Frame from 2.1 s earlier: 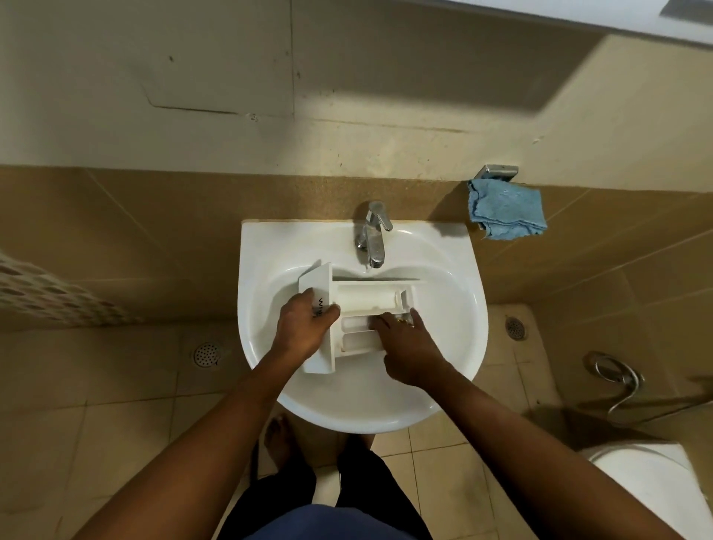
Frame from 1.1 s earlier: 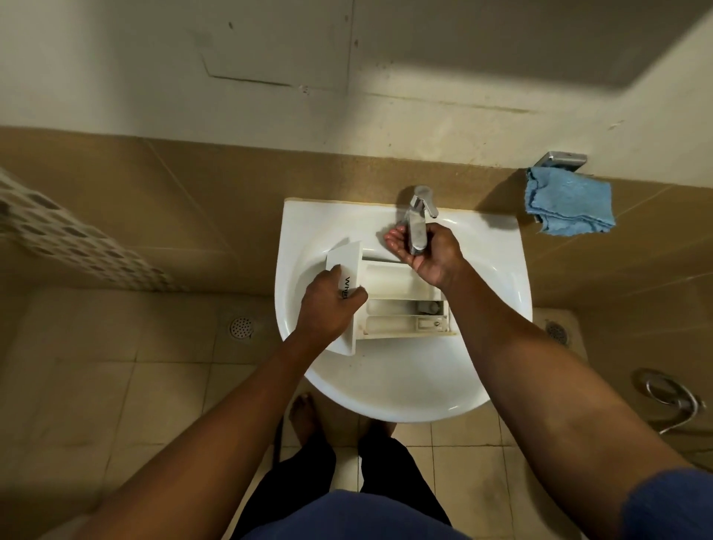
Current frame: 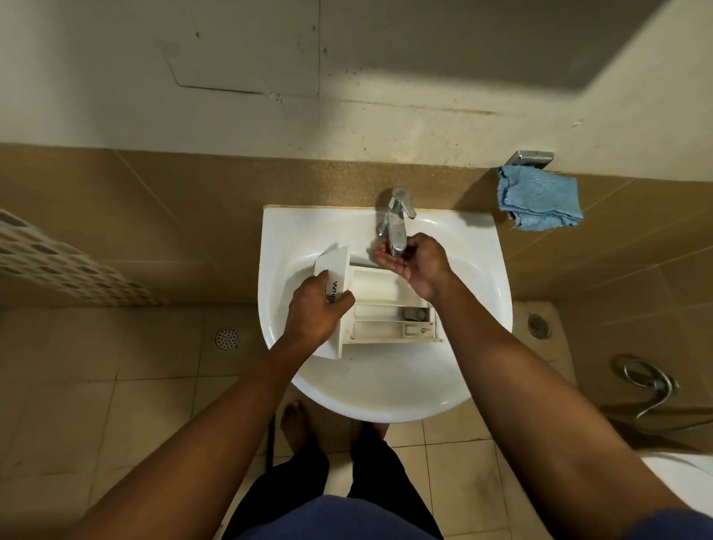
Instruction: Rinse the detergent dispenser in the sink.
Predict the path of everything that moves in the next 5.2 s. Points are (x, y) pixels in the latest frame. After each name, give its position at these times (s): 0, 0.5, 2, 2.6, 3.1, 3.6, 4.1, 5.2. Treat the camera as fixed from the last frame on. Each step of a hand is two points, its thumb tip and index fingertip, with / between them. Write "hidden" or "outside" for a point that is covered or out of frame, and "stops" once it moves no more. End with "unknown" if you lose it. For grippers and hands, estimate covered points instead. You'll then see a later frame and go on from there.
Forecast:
left hand: (351, 290)/(338, 293) (344, 294)/(329, 300) (329, 288)/(329, 292) (326, 291)/(324, 295) (328, 289)/(328, 292) stops
right hand: (407, 248)/(385, 243) (397, 295)/(385, 302) (406, 246)/(382, 248) (366, 293)/(351, 307) (368, 372)/(348, 353) (398, 283)/(385, 282) (416, 252)/(407, 256) (407, 254)/(384, 254)

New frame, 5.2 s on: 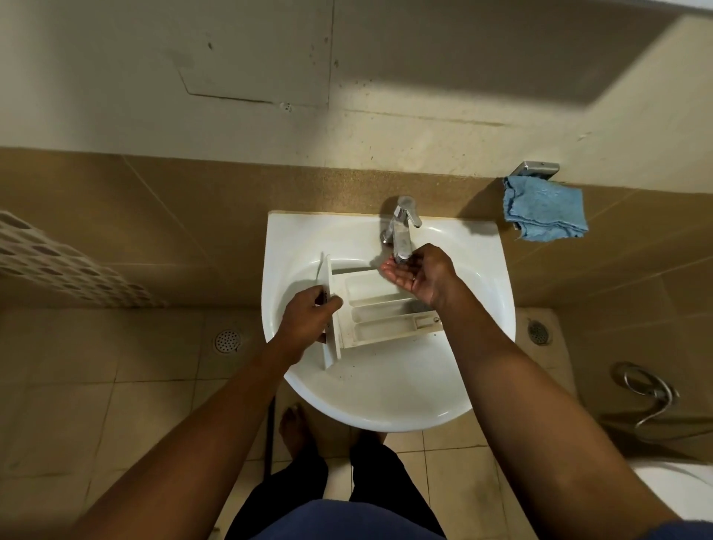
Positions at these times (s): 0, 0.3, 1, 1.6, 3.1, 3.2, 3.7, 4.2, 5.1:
left hand: (336, 297)/(337, 295) (331, 297)/(338, 294) (333, 298)/(333, 302) (326, 300)/(334, 297) (331, 298)/(336, 297) (332, 298)/(335, 298) (345, 302)/(340, 311) (350, 297)/(332, 306) (348, 298)/(329, 306)
right hand: (412, 262)/(389, 262) (374, 284)/(352, 302) (358, 263)/(349, 262) (336, 277)/(329, 268) (367, 379)/(359, 354) (356, 380)/(346, 349) (371, 360)/(370, 348) (417, 333)/(408, 327) (431, 286)/(412, 306)

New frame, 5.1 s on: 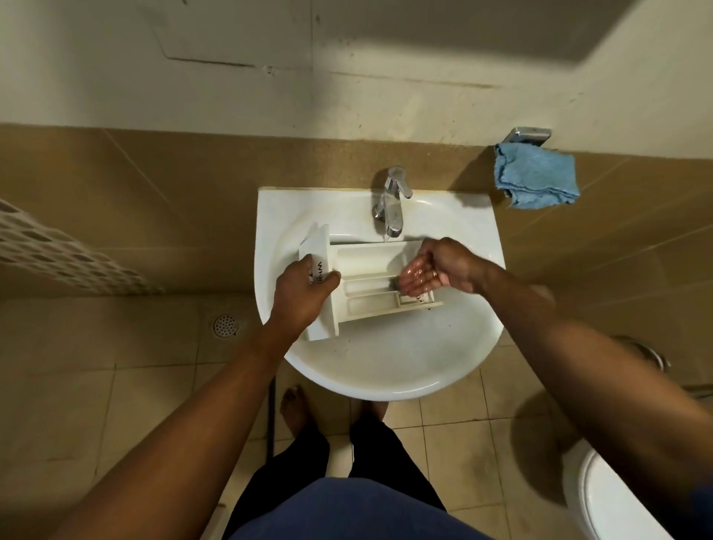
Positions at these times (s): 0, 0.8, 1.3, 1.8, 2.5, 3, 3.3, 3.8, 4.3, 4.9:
right hand: (423, 258)/(405, 278) (421, 286)/(406, 294) (429, 297)/(420, 303) (394, 310)/(398, 316) (408, 235)/(395, 238) (443, 282)/(434, 302) (415, 308)/(410, 309) (404, 310)/(405, 314) (424, 265)/(410, 274) (388, 206)/(370, 217)

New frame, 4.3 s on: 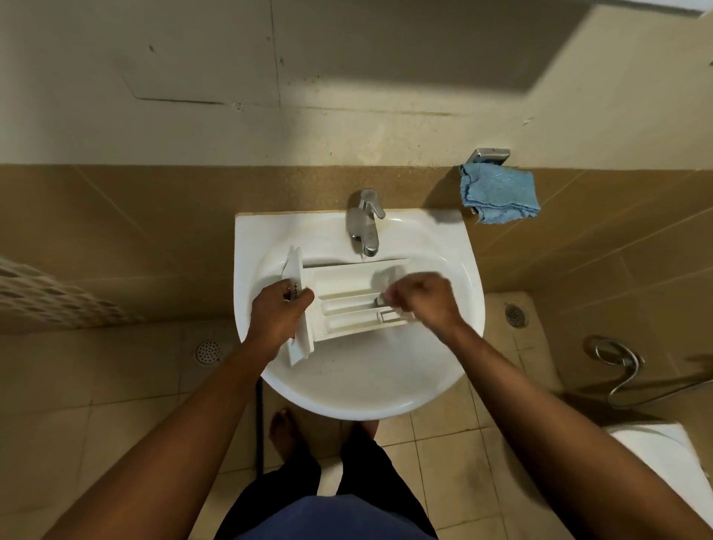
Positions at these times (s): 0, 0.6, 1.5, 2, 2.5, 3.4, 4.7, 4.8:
right hand: (400, 284)/(388, 293) (363, 228)/(345, 240) (408, 282)/(403, 311) (406, 319)/(400, 321) (371, 348)/(369, 329) (423, 322)/(415, 319) (372, 250)/(355, 267) (374, 276)/(357, 295)

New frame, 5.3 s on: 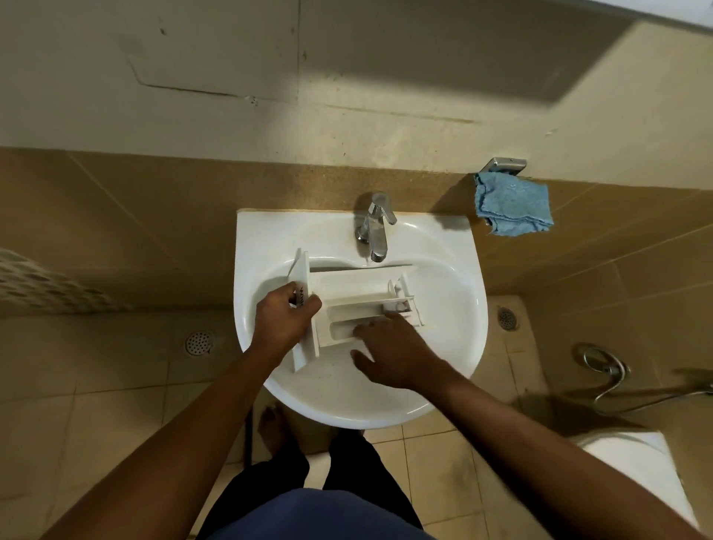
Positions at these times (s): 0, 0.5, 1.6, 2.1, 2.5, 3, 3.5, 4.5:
white plastic detergent dispenser drawer: (353, 306) (353, 307) (354, 309) (351, 308) (349, 309) (322, 313) (335, 297) (383, 317)
left hand: (319, 295)/(314, 300) (317, 292)/(313, 293) (321, 293)/(314, 294) (320, 298)/(311, 299) (324, 298)/(311, 298) (306, 298)/(273, 275) (313, 283)/(290, 268) (335, 360)/(328, 313)
right hand: (354, 352)/(357, 336) (392, 259)/(377, 257) (378, 326)/(382, 336) (357, 317)/(376, 321) (406, 271)/(391, 267) (374, 281)/(356, 287) (391, 291)/(378, 302) (443, 315)/(444, 293)

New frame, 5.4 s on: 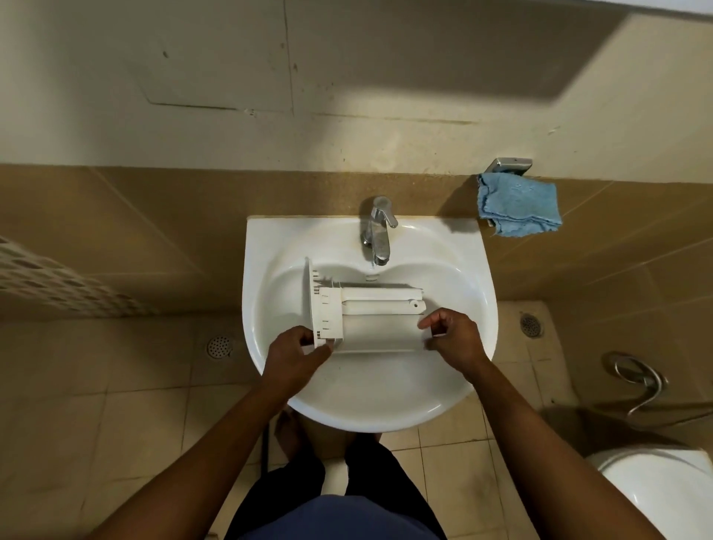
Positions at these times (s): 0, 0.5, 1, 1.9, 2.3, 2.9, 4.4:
left hand: (332, 341)/(320, 342) (332, 328)/(327, 349) (324, 316)/(322, 318) (323, 319)/(316, 324) (321, 315)/(314, 322) (320, 312)/(317, 327) (344, 341)/(325, 320)
right hand: (427, 350)/(423, 331) (393, 249)/(384, 259) (365, 289)/(354, 296) (404, 283)/(399, 291) (374, 275)/(354, 284) (415, 363)/(405, 329) (416, 310)/(417, 305)

